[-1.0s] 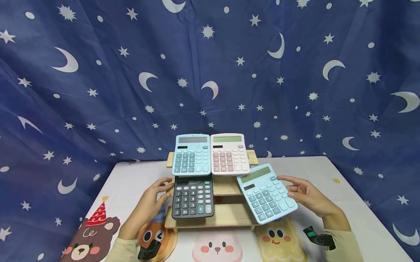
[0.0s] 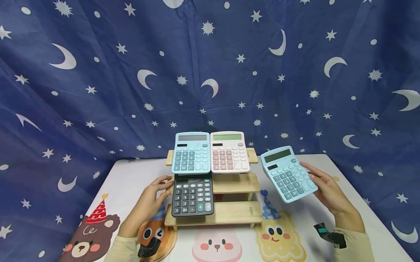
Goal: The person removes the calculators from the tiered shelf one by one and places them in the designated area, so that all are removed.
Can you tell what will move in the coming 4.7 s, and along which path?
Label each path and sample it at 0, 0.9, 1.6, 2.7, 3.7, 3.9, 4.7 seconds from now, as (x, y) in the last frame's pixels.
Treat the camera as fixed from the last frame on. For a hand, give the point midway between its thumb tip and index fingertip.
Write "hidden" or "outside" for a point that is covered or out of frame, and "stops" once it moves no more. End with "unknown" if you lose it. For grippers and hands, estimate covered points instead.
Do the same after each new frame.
light blue calculator: (289, 175) (288, 172) (286, 177) (282, 182) (283, 184) stops
right hand: (303, 169) (303, 168) (301, 173) (295, 180) (297, 180) (297, 180) (296, 171)

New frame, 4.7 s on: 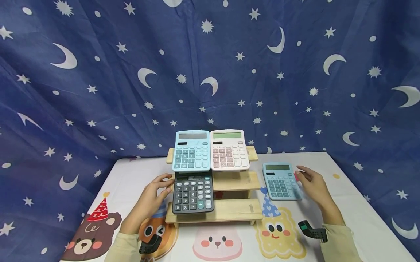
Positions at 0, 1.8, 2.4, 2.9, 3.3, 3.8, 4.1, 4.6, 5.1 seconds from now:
right hand: (296, 169) (271, 167) (255, 172) (233, 177) (220, 184) (214, 187) (211, 188) stops

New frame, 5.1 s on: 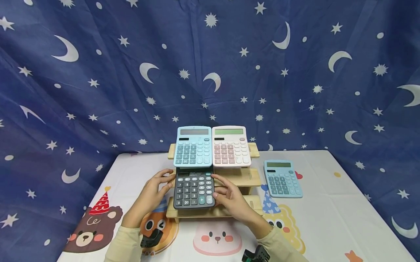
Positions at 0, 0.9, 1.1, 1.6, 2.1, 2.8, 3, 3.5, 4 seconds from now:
black calculator: (194, 188) (197, 188) (199, 190) (200, 194) (201, 198) (217, 183) (225, 177) (238, 168) (254, 159)
right hand: (211, 184) (214, 185) (217, 187) (218, 192) (219, 194) (237, 182) (244, 177) (258, 169) (274, 163)

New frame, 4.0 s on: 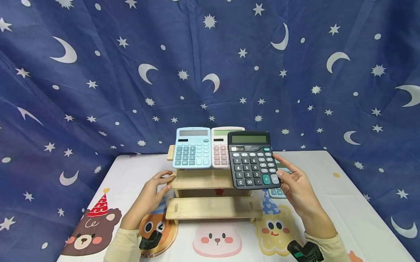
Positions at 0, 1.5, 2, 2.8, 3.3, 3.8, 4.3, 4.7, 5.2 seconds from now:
black calculator: (253, 159) (289, 149) (294, 151) (302, 160) (310, 166) (316, 171) (316, 175) stops
right hand: (273, 163) (307, 152) (314, 155) (320, 163) (329, 170) (335, 176) (330, 176) (333, 178) (331, 172)

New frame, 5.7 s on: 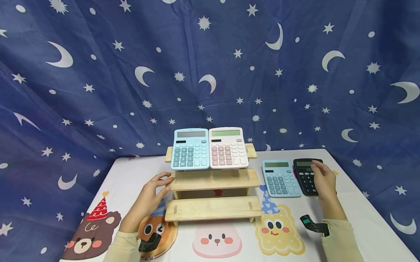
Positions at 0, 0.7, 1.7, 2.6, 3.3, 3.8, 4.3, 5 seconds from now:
right hand: (314, 162) (290, 158) (255, 157) (244, 155) (242, 155) (242, 156) (242, 157) (247, 158)

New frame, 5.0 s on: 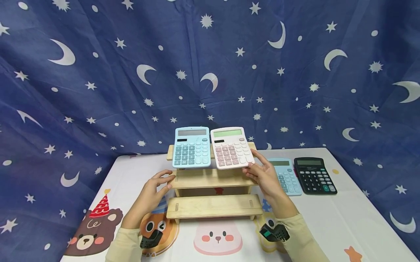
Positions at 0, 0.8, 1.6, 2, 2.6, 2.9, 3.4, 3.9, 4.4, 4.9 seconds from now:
white and pink calculator: (232, 147) (240, 150) (251, 162) (258, 168) (266, 177) (272, 182) (283, 187) (291, 192) (294, 200) (294, 204)
right hand: (248, 156) (259, 159) (270, 170) (278, 177) (286, 185) (291, 191) (303, 196) (313, 203) (314, 211) (316, 216)

